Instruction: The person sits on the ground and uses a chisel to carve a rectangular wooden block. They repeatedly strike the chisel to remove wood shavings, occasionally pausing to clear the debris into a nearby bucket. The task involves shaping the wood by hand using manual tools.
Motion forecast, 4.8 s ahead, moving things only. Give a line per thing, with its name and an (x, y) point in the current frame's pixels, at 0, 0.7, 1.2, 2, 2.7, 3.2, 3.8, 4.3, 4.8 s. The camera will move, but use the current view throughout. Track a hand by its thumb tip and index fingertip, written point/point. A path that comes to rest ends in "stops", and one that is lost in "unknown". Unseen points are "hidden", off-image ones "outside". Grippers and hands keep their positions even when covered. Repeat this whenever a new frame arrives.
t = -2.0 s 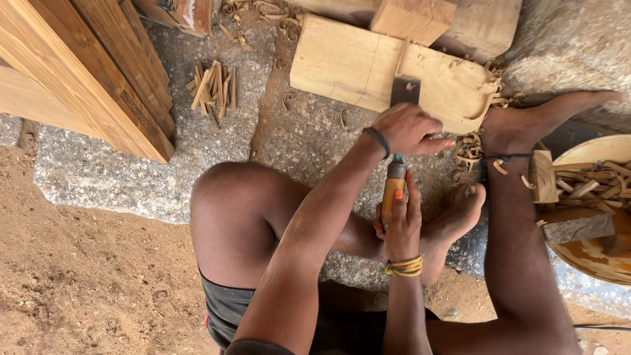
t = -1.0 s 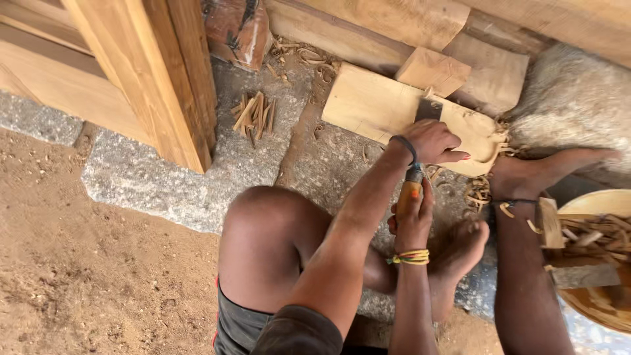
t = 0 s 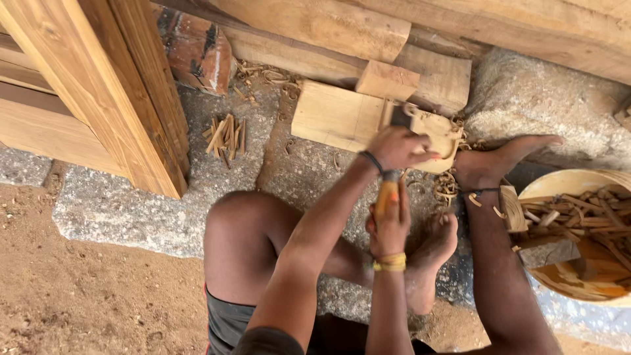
wide chisel with wooden handle: (391, 168) (393, 165) (400, 168) (419, 189) (415, 194) (400, 197) (393, 194) (390, 171) (430, 180)
thin wooden peg: (391, 102) (391, 102) (391, 102) (388, 115) stops
left hand: (434, 157)/(422, 149) (433, 148)/(414, 150) (426, 149)/(420, 143) (381, 139)/(376, 117) (414, 141)/(402, 100) (439, 198)/(430, 184) (437, 185)/(414, 182) (435, 162)/(413, 160) (415, 144)/(409, 134)
right hand: (381, 199)/(397, 176) (396, 191)/(399, 175) (402, 193)/(403, 180) (407, 220)/(406, 219) (410, 230)/(404, 226) (406, 229)/(392, 229) (399, 226)/(386, 228) (383, 195)/(381, 204) (426, 208)/(411, 208)

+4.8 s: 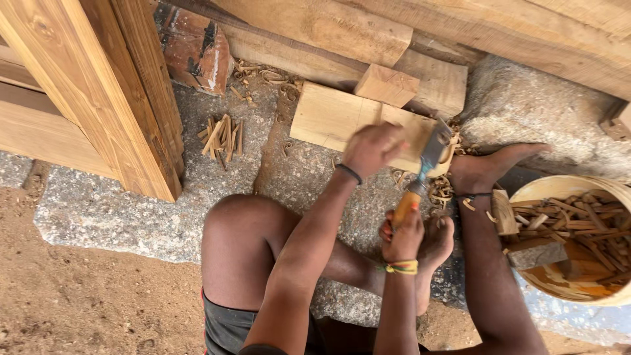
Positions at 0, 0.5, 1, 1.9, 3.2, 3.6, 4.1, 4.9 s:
wide chisel with wooden handle: (421, 177) (413, 197) (409, 197) (385, 190) (411, 195) (410, 200) (397, 195) (386, 188)
left hand: (406, 142)/(400, 132) (374, 137)/(371, 120) (401, 139)/(394, 108) (421, 169)/(408, 168) (381, 136)/(376, 115) (373, 135)/(367, 124) (430, 187)/(431, 163) (417, 169)/(404, 169)
right hand: (417, 205)/(402, 206) (418, 239)/(433, 219) (412, 231)/(402, 228) (393, 221)/(381, 229) (413, 227)/(404, 220) (413, 239)/(446, 218) (406, 228)/(390, 234) (394, 220)/(382, 229)

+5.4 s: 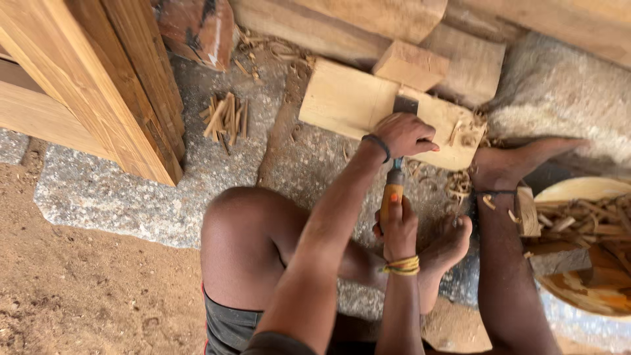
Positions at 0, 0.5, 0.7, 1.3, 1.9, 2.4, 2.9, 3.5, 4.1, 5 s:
wide chisel with wooden handle: (398, 163) (422, 173) (445, 202) (422, 205) (397, 195) (429, 204) (418, 201) (415, 186) (415, 180) (420, 190)
thin wooden peg: (399, 90) (399, 90) (399, 90) (398, 104) (361, 143) hidden hidden (214, 116) stops
left hand: (436, 152)/(418, 148) (425, 152)/(426, 135) (406, 140)/(389, 109) (369, 110)/(370, 103) (332, 140)/(333, 130) (222, 130)/(207, 113) (268, 120)/(260, 114) (569, 241)/(566, 237) (548, 202)/(549, 199) (374, 118)/(385, 119)
right hand: (397, 197)/(385, 202) (417, 208)/(405, 206) (432, 240)/(422, 232) (414, 242)/(403, 242) (393, 232)/(409, 222) (414, 235)/(415, 231) (394, 233)/(401, 226) (423, 227)/(433, 223) (487, 209)/(497, 212) (393, 224)/(400, 220)

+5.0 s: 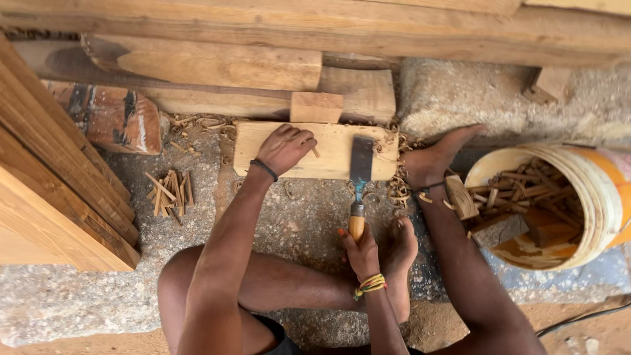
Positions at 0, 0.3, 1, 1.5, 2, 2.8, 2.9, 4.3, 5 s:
wide chisel with wooden handle: (359, 194) (355, 194) (355, 194) (357, 199) (342, 210) (341, 211) (341, 211) (338, 190) (334, 175)
thin wooden peg: (313, 149) (312, 144) (311, 134) (317, 133) stops
left hand: (301, 145)/(310, 142) (306, 144)/(314, 138) (310, 153)/(309, 131) (330, 163)/(321, 120) (370, 207)/(361, 195) (368, 199)/(358, 194) (367, 195)/(357, 192) (365, 176)/(352, 173) (351, 164)/(350, 157)
right hand: (344, 231)/(350, 226) (340, 232)/(347, 229) (339, 229)/(347, 227) (354, 233)/(358, 229) (347, 245)/(352, 236) (347, 241)/(341, 242) (349, 240)/(342, 243) (336, 218)/(337, 226) (336, 202)/(334, 201)

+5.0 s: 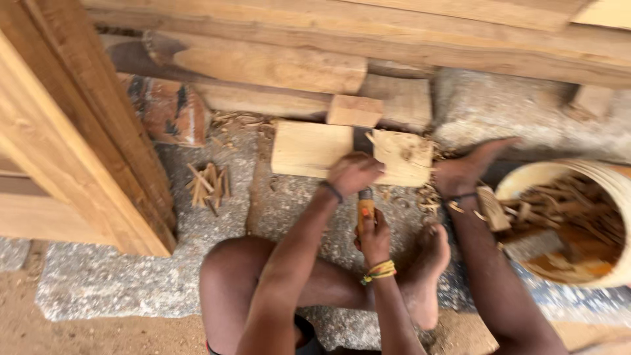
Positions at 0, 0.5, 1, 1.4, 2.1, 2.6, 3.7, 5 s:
wide chisel with wooden handle: (365, 183) (390, 211) (387, 206) (389, 209) (390, 219) (375, 217) (367, 211) (368, 190)
left hand: (382, 173)/(382, 166) (357, 165)/(344, 144) (358, 166)/(351, 145) (353, 162)/(344, 150) (413, 217)/(415, 183) (406, 207)/(392, 200) (398, 198)/(380, 197) (403, 180)/(388, 176)
right hand: (368, 211)/(364, 209) (387, 243)/(383, 242) (380, 243)/(382, 237) (386, 246)/(383, 237) (398, 255)/(397, 250) (391, 248)/(378, 250) (375, 242)/(368, 244) (377, 219)/(367, 223)

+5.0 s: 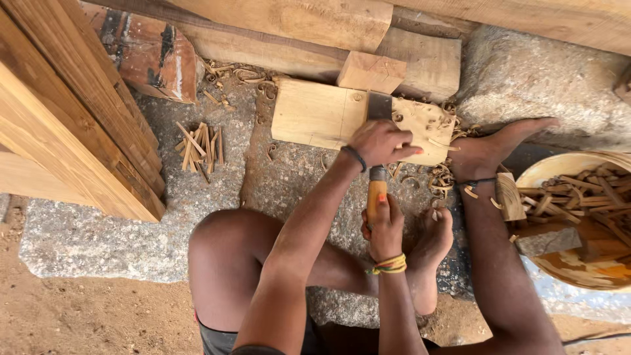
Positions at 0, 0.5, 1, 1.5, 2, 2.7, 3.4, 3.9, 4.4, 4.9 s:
wide chisel with wooden handle: (378, 161) (379, 185) (377, 181) (376, 156) (394, 165) (401, 179) (400, 192) (389, 191) (383, 188) (380, 158)
thin wooden peg: (369, 102) (369, 102) (369, 102) (369, 102) (369, 102) (365, 99) (364, 89) (372, 95) stops
left hand: (419, 153)/(401, 146) (420, 172)/(406, 165) (416, 161)/(399, 160) (421, 132)/(403, 133) (405, 143)/(400, 135) (365, 126)/(358, 107) (383, 126)/(371, 89) (429, 181)/(411, 173) (417, 164)/(411, 162) (417, 139)/(402, 139)
right hand: (385, 196)/(372, 199) (388, 227)/(377, 226) (382, 217)/(375, 219) (376, 193)/(372, 198) (390, 203)/(383, 197) (394, 217)/(389, 218) (398, 232)/(427, 211) (399, 237)/(424, 214) (394, 227)/(396, 205) (382, 195)/(389, 174)

